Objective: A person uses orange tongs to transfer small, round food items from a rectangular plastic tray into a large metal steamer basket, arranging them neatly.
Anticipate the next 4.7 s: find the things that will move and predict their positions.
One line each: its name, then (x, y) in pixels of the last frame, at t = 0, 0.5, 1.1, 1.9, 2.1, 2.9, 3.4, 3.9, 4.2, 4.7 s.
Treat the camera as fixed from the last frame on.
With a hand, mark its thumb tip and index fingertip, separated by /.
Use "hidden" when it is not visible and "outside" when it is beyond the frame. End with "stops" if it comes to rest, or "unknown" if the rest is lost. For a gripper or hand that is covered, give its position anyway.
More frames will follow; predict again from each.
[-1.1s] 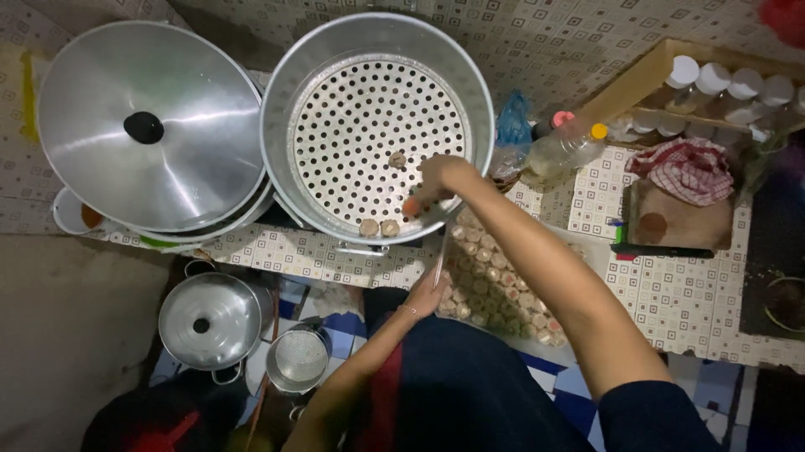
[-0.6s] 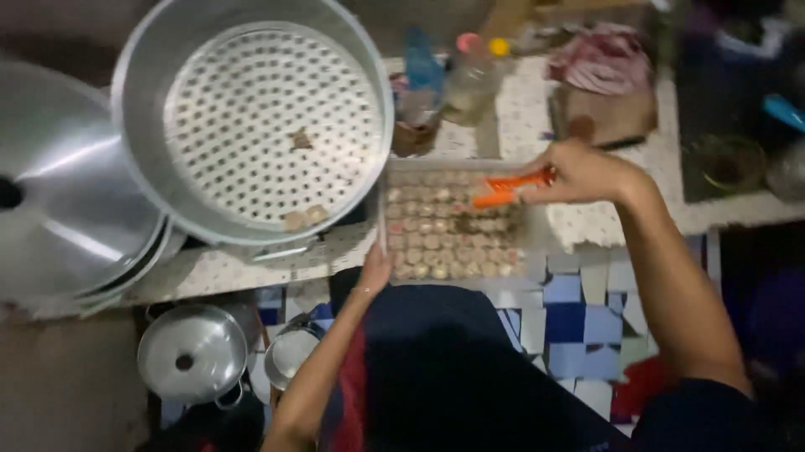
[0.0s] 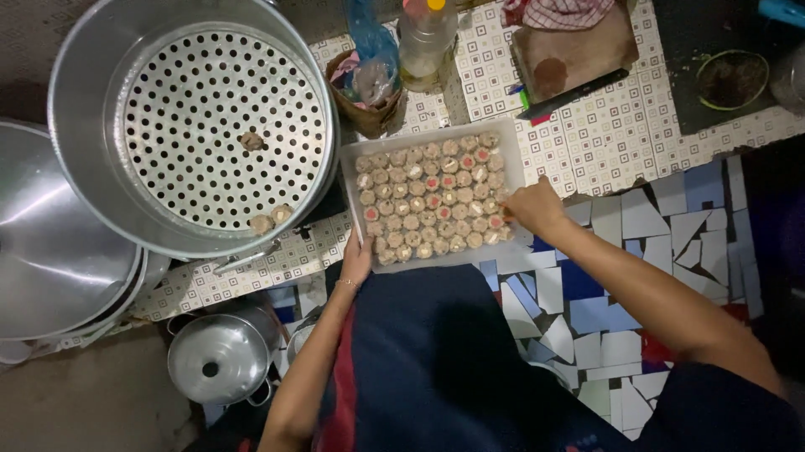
orange tongs: (508, 211) (508, 210) (313, 185) (271, 213) (268, 200) (520, 220) (516, 220) (244, 203) (268, 223) (271, 169)
small round dumpling: (282, 215) (282, 215) (282, 215) (276, 219) (266, 209) (511, 222) (507, 225) hidden hidden hidden
small round dumpling: (260, 223) (260, 223) (260, 223) (260, 223) (260, 223) (260, 223) (260, 223) (260, 223) (259, 229) (238, 181)
left hand: (373, 235)/(362, 215) (369, 230)/(358, 213) (368, 232)/(364, 218) (351, 235)/(349, 220) (346, 232)/(344, 216) (371, 229)/(360, 214) (369, 228)/(360, 215) (371, 237)/(365, 226) (363, 237)/(368, 244) (365, 242)/(357, 220)
right hand: (520, 205)/(521, 212) (520, 210)/(525, 216) (309, 211)/(313, 175) (280, 212)/(293, 195) (281, 203)/(278, 195) (533, 228)/(537, 219) (531, 230)/(533, 215) (262, 207)/(242, 190) (270, 220)/(271, 214) (278, 186)/(263, 163)

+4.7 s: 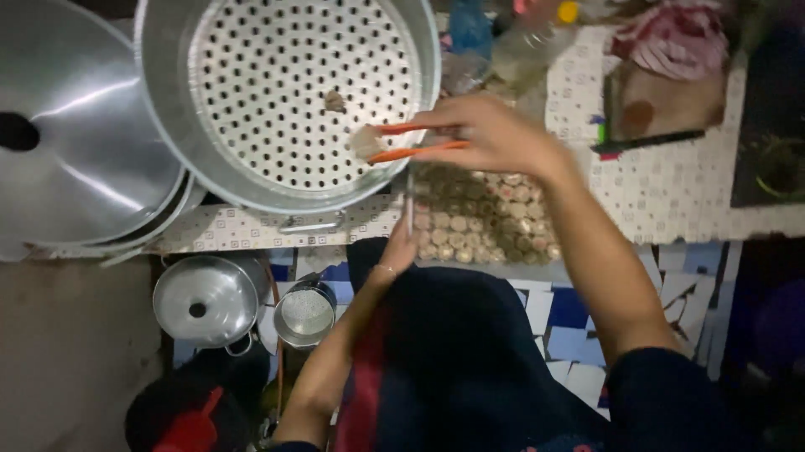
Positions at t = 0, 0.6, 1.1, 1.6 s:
orange tongs: (409, 141) (548, 218) (469, 225) (556, 201)
small round dumpling: (366, 143) (529, 202) hidden hidden
right hand: (411, 162)/(400, 132) (545, 237)/(545, 221) (475, 238)/(474, 220) (560, 217)/(573, 196)

